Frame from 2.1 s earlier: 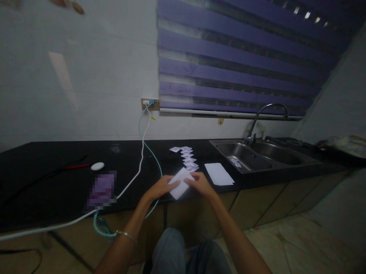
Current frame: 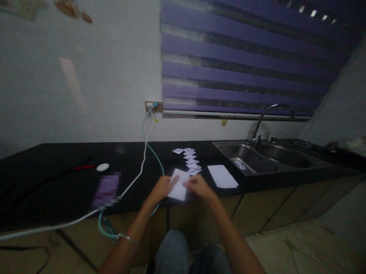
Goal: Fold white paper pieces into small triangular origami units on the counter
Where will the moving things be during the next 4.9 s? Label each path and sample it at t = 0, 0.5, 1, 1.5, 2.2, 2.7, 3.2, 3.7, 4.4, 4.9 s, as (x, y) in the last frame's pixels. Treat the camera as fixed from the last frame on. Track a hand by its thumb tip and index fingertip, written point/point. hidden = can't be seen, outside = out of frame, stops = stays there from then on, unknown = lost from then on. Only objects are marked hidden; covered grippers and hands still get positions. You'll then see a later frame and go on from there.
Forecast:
left hand: (180, 177)/(176, 190) (179, 178)/(175, 189) (178, 176)/(176, 189) (176, 174)/(178, 185) (177, 176)/(179, 182) (175, 174)/(175, 181) (173, 172)/(175, 177) (174, 181)/(177, 181) (180, 180)/(181, 189) (179, 180)/(181, 187)
right hand: (184, 183)/(188, 191) (184, 182)/(189, 190) (184, 182)/(189, 190) (185, 183)/(189, 189) (184, 186)/(190, 191) (183, 187)/(189, 193) (183, 186)/(189, 192) (185, 181)/(183, 180) stops

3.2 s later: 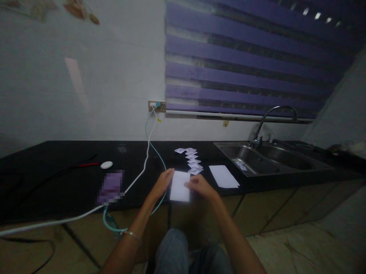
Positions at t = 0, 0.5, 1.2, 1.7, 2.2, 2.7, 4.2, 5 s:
left hand: (176, 171)/(177, 176) (177, 180)/(179, 179) (182, 179)/(183, 188) (182, 178)/(183, 186) (181, 179)/(181, 187) (180, 178)/(178, 185) (176, 176)/(175, 184) (182, 181)/(177, 191)
right hand: (186, 185)/(191, 191) (187, 180)/(185, 179) (189, 178)/(185, 175) (187, 181)/(186, 177) stops

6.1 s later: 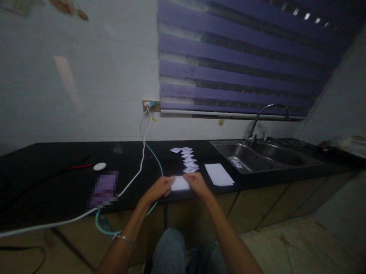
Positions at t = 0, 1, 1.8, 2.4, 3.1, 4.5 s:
white paper sheet: (180, 183) (174, 183) (173, 179) (175, 177) stops
left hand: (175, 179)/(171, 191) (175, 176)/(177, 186) (173, 175)/(174, 178) (173, 176)/(174, 178) (175, 178)/(173, 178) (174, 176)/(175, 181)
right hand: (185, 176)/(189, 184) (171, 188)/(178, 185) (175, 181)/(175, 180) (179, 179)/(176, 179) (183, 173)/(182, 175) (182, 171)/(180, 170)

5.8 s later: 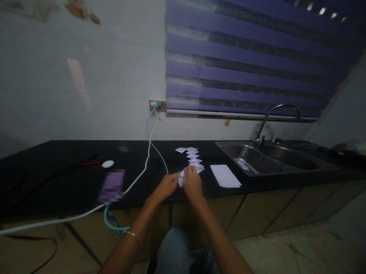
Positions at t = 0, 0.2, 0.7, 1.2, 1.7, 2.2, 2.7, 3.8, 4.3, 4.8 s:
left hand: (180, 175)/(180, 183) (178, 174)/(179, 183) (177, 173)/(178, 183) (178, 175)/(181, 181) (173, 170)/(175, 181) (169, 166)/(170, 173) (178, 175)/(177, 185) (176, 174)/(178, 176) (174, 173)/(172, 180) (172, 172)/(173, 178)
right hand: (186, 170)/(184, 171) (184, 170)/(182, 172) (184, 169)/(183, 170) (179, 175)/(181, 171) (181, 177)/(179, 175) (182, 174)/(181, 172) (184, 174)/(184, 166) (181, 177)/(177, 176) (177, 181)/(173, 179) (176, 183)/(173, 181)

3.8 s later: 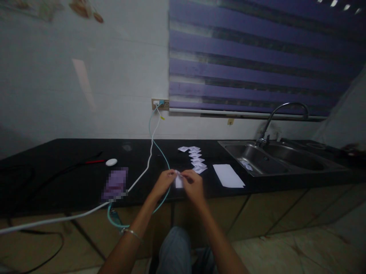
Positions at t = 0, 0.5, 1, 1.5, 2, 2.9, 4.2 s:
right hand: (183, 176)/(179, 175) (179, 180)/(175, 178) (178, 182)/(176, 180) (176, 186)/(175, 180) (179, 179)/(178, 183) (184, 177)/(184, 177) (184, 177)/(182, 173)

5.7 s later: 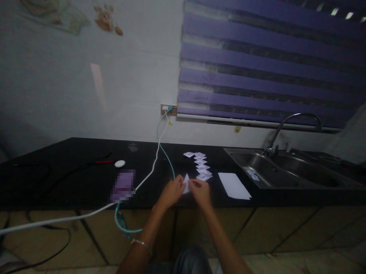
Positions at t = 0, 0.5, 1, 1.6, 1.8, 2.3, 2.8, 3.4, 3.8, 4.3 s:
left hand: (185, 184)/(185, 184) (186, 182)/(184, 183) (186, 184)/(184, 184) (186, 180)/(186, 188) (187, 181)/(185, 186) (184, 181)/(184, 185) (183, 180)/(184, 184) (184, 184)/(182, 174) (186, 187)/(183, 184) (185, 185)/(186, 181)
right hand: (190, 181)/(188, 182) (191, 182)/(191, 182) (191, 184)/(192, 176) (190, 182)/(192, 176) (191, 180)/(191, 175) (190, 182)/(189, 176) (188, 184)/(188, 181) (189, 186)/(187, 183) stops

